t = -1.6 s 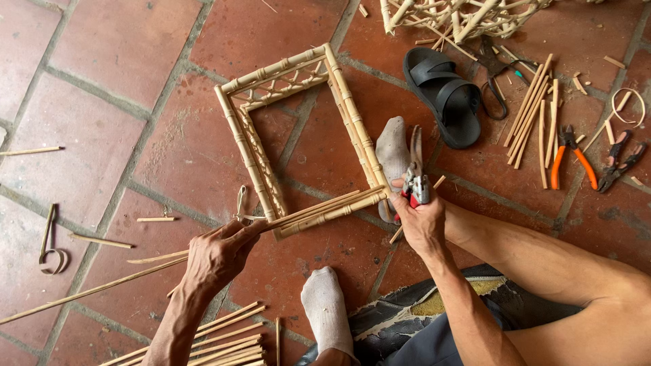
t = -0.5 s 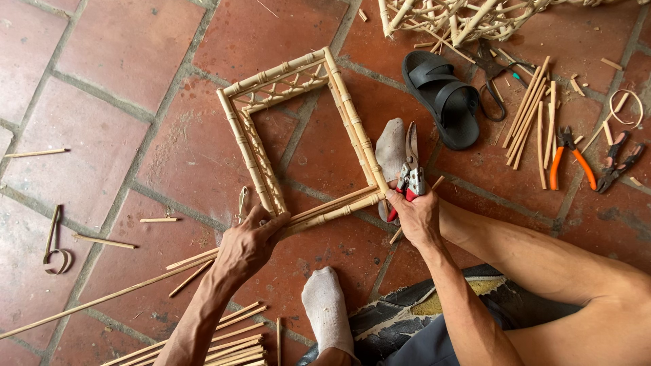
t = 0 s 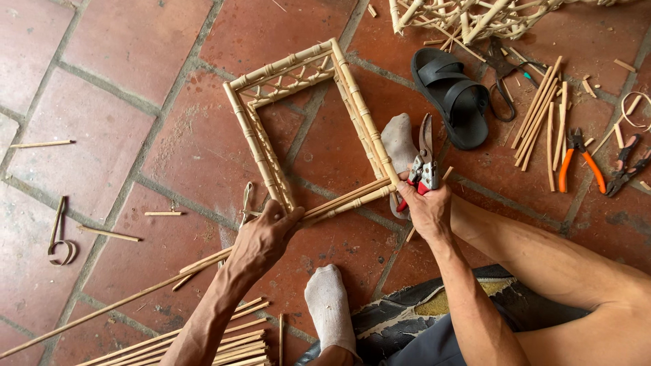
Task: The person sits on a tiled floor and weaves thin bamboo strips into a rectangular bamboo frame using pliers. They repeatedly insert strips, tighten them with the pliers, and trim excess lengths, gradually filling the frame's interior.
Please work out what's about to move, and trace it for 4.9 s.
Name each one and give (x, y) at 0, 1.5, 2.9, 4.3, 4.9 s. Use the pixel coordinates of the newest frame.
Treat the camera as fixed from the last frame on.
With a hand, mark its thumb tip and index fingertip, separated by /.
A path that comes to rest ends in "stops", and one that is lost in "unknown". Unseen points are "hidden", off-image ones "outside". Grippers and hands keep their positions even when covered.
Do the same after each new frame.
red-handled pruning shears: (424, 168) (400, 229) (457, 205) (425, 185) (417, 165)
long thin bamboo strips: (203, 264) (185, 262) (55, 301) (201, 265) (205, 251)
short curved bamboo strip: (224, 252) (230, 243) (159, 248) stops
left hand: (297, 223)/(305, 211) (278, 224)/(273, 222) (222, 317)/(224, 309) (276, 250)/(282, 235) (274, 229)/(277, 217)
right hand: (400, 183)/(407, 176) (381, 242)/(385, 230) (434, 213)/(436, 194) (393, 199)/(395, 196) (396, 181)/(402, 175)

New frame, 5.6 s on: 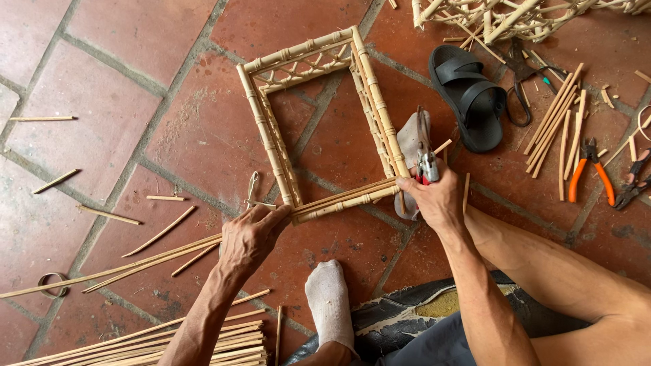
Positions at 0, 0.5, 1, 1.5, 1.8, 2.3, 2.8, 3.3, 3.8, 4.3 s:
red-handled pruning shears: (426, 163) (423, 157) (425, 215) (374, 264) (402, 254) (406, 218) (426, 163) (422, 162) (425, 156) (370, 254)
long thin bamboo strips: (209, 242) (186, 248) (197, 247) (243, 259) (264, 249) (212, 280) (224, 235) (228, 231) (229, 234) (261, 238)
left hand: (285, 219)/(288, 209) (288, 222)/(283, 214) (288, 216)/(284, 214) (362, 233)/(353, 229) (375, 235)/(377, 223) (355, 245)/(365, 231) (277, 223)/(281, 213) (278, 223)/(281, 212) (292, 221)/(283, 219) (322, 223)/(308, 222)
right hand: (402, 178)/(419, 173) (400, 175)/(413, 176) (400, 223)/(404, 215) (362, 284)/(370, 251) (380, 259)/(387, 260) (379, 235)/(382, 226) (401, 178)/(416, 175) (399, 175)/(409, 178) (398, 171)/(413, 165) (355, 265)/(362, 243)

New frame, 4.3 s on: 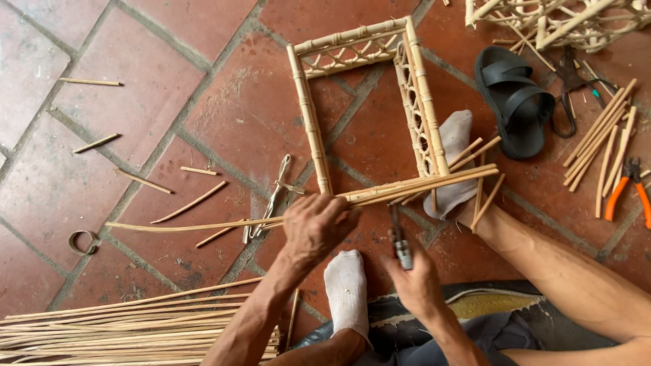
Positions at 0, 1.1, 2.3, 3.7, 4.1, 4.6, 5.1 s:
red-handled pruning shears: (401, 246) (469, 256) (442, 213) (470, 159) (468, 158) (467, 159) (418, 249)
long thin bamboo strips: (303, 213) (164, 241) stops
pair of bamboo strips: hidden hidden (245, 250) (260, 215) (257, 216) (257, 217) (278, 218)
left hand: (360, 208)/(346, 205) (240, 289)/(238, 276) (347, 241)/(354, 227) (331, 206)/(326, 200) (329, 204)/(325, 201) (329, 205)/(326, 203) (350, 203)/(346, 199)
right hand: (385, 254)/(392, 234) (441, 254)/(446, 252) (415, 226)/(416, 213) (439, 166)/(458, 157) (440, 168)/(461, 154) (437, 166)/(461, 155) (401, 256)/(403, 236)

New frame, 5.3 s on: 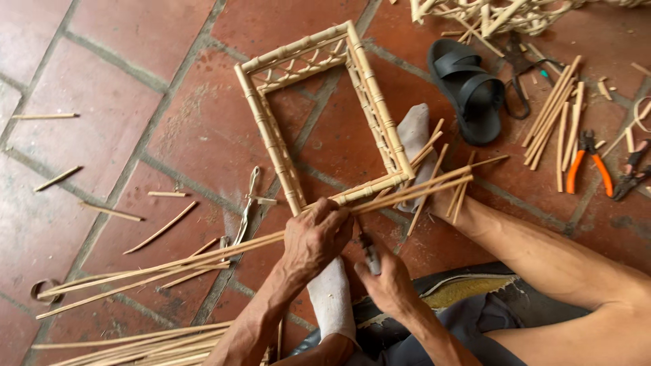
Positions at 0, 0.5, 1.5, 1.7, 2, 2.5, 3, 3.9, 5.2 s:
red-handled pruning shears: (369, 252) (384, 255) (448, 181) (434, 162) (428, 159) (422, 150) (422, 153) (384, 256) (428, 152)
pair of bamboo strips: (259, 242) (279, 244) (253, 238) (256, 226) (256, 225) (265, 217) (266, 220) (319, 236) (301, 209)
left hand: (348, 221)/(346, 212) (364, 230)/(368, 221) (298, 225)/(307, 215) (282, 220)/(287, 209) (285, 217)/(289, 206) (292, 213)/(288, 205) (296, 214)/(290, 210) (372, 231)/(360, 226) (280, 212)/(291, 200)
right hand: (358, 261)/(365, 230) (372, 264)/(377, 258) (417, 191)/(420, 184) (409, 175)/(419, 168) (404, 168)/(418, 159) (400, 163)/(410, 158) (400, 165)/(412, 157) (367, 264)/(373, 248) (408, 162)/(416, 154)

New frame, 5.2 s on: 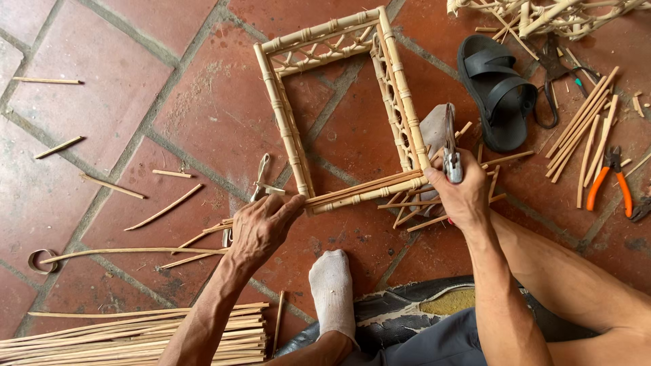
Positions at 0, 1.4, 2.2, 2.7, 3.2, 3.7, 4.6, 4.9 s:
red-handled pruning shears: (452, 158) (446, 154) (371, 261) (392, 263) (404, 262) (370, 271) (378, 260) (365, 256)
pair of bamboo strips: (310, 203) (316, 201) (361, 214) (334, 227) (290, 240) (166, 227) stops
pair of bamboo strips: hidden hidden hidden hidden hidden hidden (165, 294) (201, 272)
left hand: (290, 206)/(303, 195) (303, 211)/(297, 204) (353, 223)/(342, 219) (378, 237)/(368, 225) (334, 252)/(334, 238) (176, 331)/(193, 305) (228, 268)/(230, 256) (281, 246)/(284, 231)
right hand: (429, 166)/(439, 158) (421, 172)/(436, 158) (357, 270)/(370, 235) (371, 269)/(378, 261) (381, 265)/(390, 245) (357, 280)/(364, 250) (365, 268)/(371, 248) (362, 246)/(375, 232)

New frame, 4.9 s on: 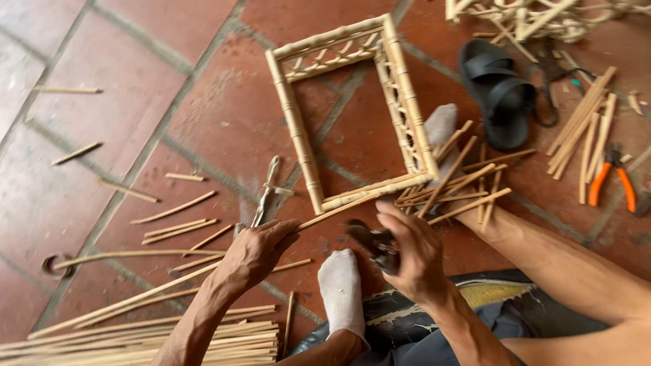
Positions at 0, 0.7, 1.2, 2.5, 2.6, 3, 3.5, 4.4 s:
red-handled pruning shears: (378, 246) (462, 165) (448, 146) (443, 201) (419, 241) (397, 254) (419, 266) (406, 261)
pair of bamboo strips: (219, 264) (256, 214) (244, 216) (250, 221) (260, 221) (306, 226) (273, 243) (123, 256)
left hand: (295, 239)/(298, 226) (318, 209)/(323, 198) (311, 206)/(315, 192) (314, 202)/(310, 202) (319, 202)/(316, 204) (383, 223)/(375, 213) (384, 239)/(379, 227) (224, 255)/(222, 244)
right hand: (374, 236)/(387, 222) (435, 175)/(437, 169) (429, 168)/(440, 164) (428, 193)/(443, 181) (401, 241)/(407, 226) (376, 259)/(384, 245) (385, 259)/(389, 257) (392, 270)/(399, 259)

